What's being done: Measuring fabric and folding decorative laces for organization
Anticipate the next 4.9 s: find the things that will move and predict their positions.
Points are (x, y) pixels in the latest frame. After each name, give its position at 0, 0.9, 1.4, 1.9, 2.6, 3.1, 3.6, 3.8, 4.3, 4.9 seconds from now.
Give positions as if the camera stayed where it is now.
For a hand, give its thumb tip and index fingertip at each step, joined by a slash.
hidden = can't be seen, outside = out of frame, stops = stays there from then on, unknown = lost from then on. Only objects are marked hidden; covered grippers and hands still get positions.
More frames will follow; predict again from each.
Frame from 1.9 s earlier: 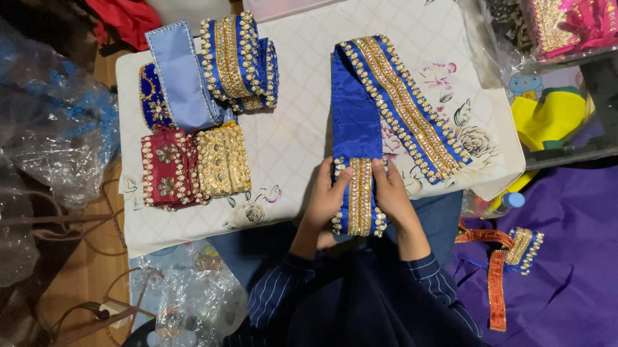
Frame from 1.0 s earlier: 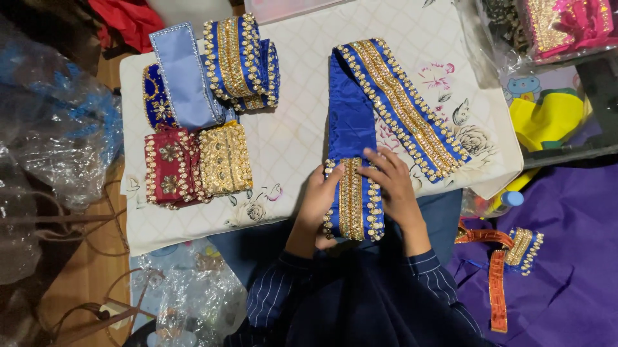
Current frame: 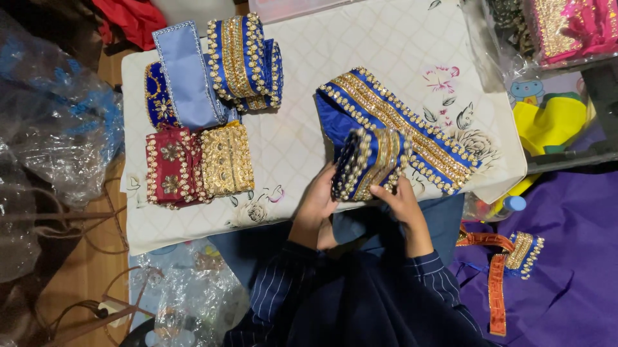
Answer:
royal blue lace with gold band and beaded edges: (372, 162) (362, 161) (353, 163) (352, 163) (342, 168) (328, 168) (329, 166) (329, 160) stops
left hand: (342, 165)/(347, 152) (357, 174)/(329, 146) (348, 173)/(323, 148) (350, 169)/(333, 148) (334, 170)/(323, 152) (324, 164)/(312, 136) (330, 172)/(305, 140) (350, 181)/(316, 137) (347, 182)/(330, 139) (354, 189)/(333, 143)
right hand: (367, 188)/(370, 182) (365, 185)/(368, 187) (383, 164)/(381, 148) (372, 165)/(371, 150) (400, 139)/(393, 130) (396, 107)/(421, 78) (343, 148)/(344, 148) (344, 145)/(343, 149) (347, 149)/(347, 151) (337, 158)/(336, 147)

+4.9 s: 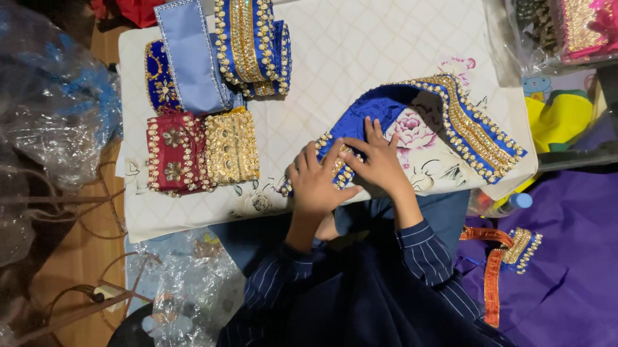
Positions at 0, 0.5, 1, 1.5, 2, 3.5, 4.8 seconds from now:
royal blue lace with gold band and beaded edges: (337, 159) (333, 166) (341, 171) (341, 174) (355, 193) (379, 168) (368, 164)
left hand: (358, 188)/(340, 141) (326, 159)/(307, 160) (337, 164)/(321, 162) (336, 157)/(324, 163) (343, 144)/(338, 156) (357, 142)/(359, 143) (369, 151)/(352, 127)
right hand: (343, 155)/(342, 144) (346, 153)/(344, 139) (364, 153)/(352, 138) (360, 199)/(347, 157) (360, 197)/(368, 186) (389, 185)/(392, 187) (362, 169)/(382, 153)

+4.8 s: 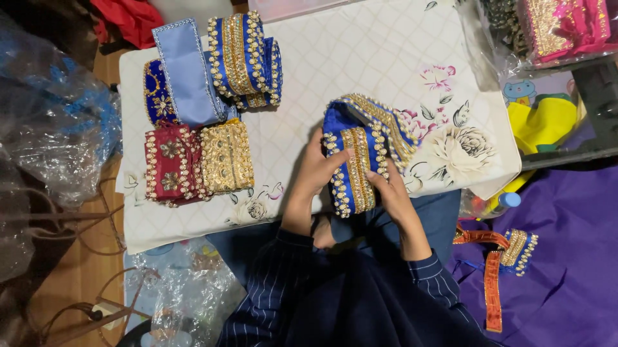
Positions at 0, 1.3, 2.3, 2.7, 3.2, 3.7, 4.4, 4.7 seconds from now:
royal blue lace with gold band and beaded edges: (357, 166) (358, 153) (363, 152) (374, 153) (379, 155) (381, 154) stops
left hand: (356, 153)/(339, 131) (299, 136)/(322, 130) (358, 172)/(349, 129) (354, 177)/(348, 135) (342, 165)/(344, 135) (360, 174)/(346, 130) (376, 156)/(385, 123) (370, 165)/(384, 124)
right hand: (351, 170)/(370, 155) (389, 182)/(383, 139) (383, 173)/(378, 131) (387, 175)/(399, 128) (390, 177)/(412, 135) (391, 174)/(411, 139) (367, 167)/(396, 125) (369, 167)/(393, 127)

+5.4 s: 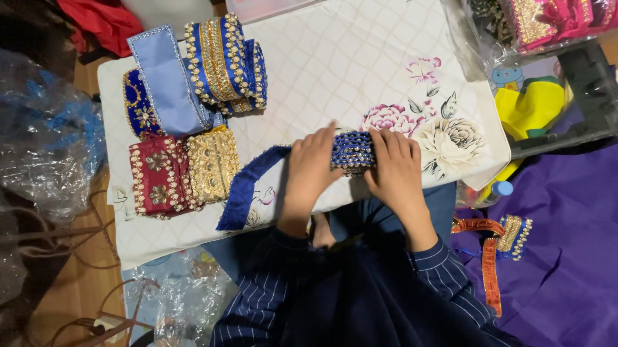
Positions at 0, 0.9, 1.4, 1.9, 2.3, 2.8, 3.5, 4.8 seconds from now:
royal blue lace with gold band and beaded edges: (353, 152) (358, 142) (345, 139) (352, 169) (365, 151) (366, 146) (356, 144) (346, 149)
left hand: (340, 173)/(334, 122) (338, 148)/(327, 139) (374, 151)/(329, 135) (352, 168)/(330, 151) (386, 199)/(341, 132) (349, 174)/(339, 138) (313, 162)/(330, 142) (324, 173)/(315, 177)
right hand: (369, 172)/(371, 127) (364, 169)/(389, 143) (341, 171)/(367, 155) (376, 148)/(384, 141) (398, 145)/(372, 146) (393, 149)/(366, 138) (368, 187)/(334, 191) (351, 171)/(347, 125)

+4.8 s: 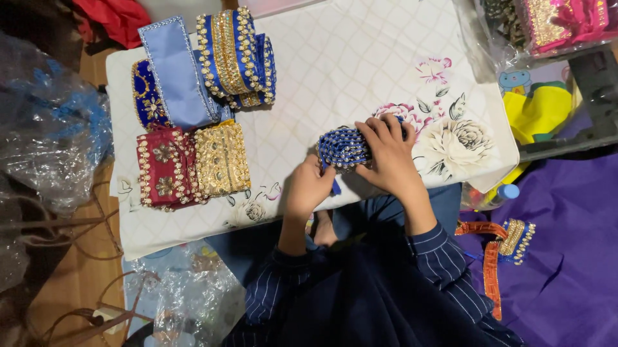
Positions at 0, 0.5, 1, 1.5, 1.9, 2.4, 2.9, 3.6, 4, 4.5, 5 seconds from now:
royal blue lace with gold band and beaded edges: (355, 147) (358, 137) (340, 155) (343, 159) (349, 154) (351, 139) (347, 135) (341, 135) (338, 141) (339, 140) (338, 147)
left hand: (332, 170)/(323, 174) (370, 154)/(321, 146) (330, 150)/(315, 136) (336, 133)/(313, 137) (337, 145)/(333, 130) (345, 149)/(317, 122) (359, 166)/(343, 130) (351, 165)/(337, 127) (347, 166)/(329, 122) (353, 177)/(323, 133) (338, 194)/(304, 143)
right hand: (359, 169)/(357, 123) (354, 155)/(366, 141) (357, 156)/(367, 132) (360, 139)/(364, 125) (362, 129)/(357, 131) (364, 129)/(385, 128) (354, 145)/(384, 128) (356, 123)/(351, 107) (335, 133)/(328, 112) (360, 112)/(359, 93) (366, 126)/(370, 121)

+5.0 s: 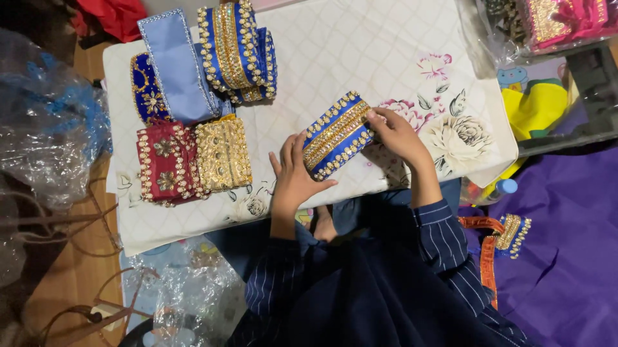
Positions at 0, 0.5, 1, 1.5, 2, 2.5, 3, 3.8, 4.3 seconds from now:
royal blue lace with gold band and beaded edges: (337, 136) (349, 139) (354, 133) (360, 132) (369, 127) (371, 127) (366, 123) (367, 122) (373, 118)
left hand: (336, 183)/(302, 131) (342, 154)/(318, 122) (344, 142)/(313, 123) (352, 160)/(338, 109) (367, 152)/(348, 111) (384, 147)/(383, 96) (377, 140)/(370, 97) (385, 146)/(372, 95) (367, 137)/(383, 91)
right hand: (365, 115)/(368, 110) (380, 101)/(383, 93) (378, 109)/(380, 107) (367, 159)/(399, 123) (385, 155)/(396, 150) (379, 155)/(391, 153) (374, 156)/(383, 152) (412, 142)/(406, 137) (387, 112)/(392, 91)

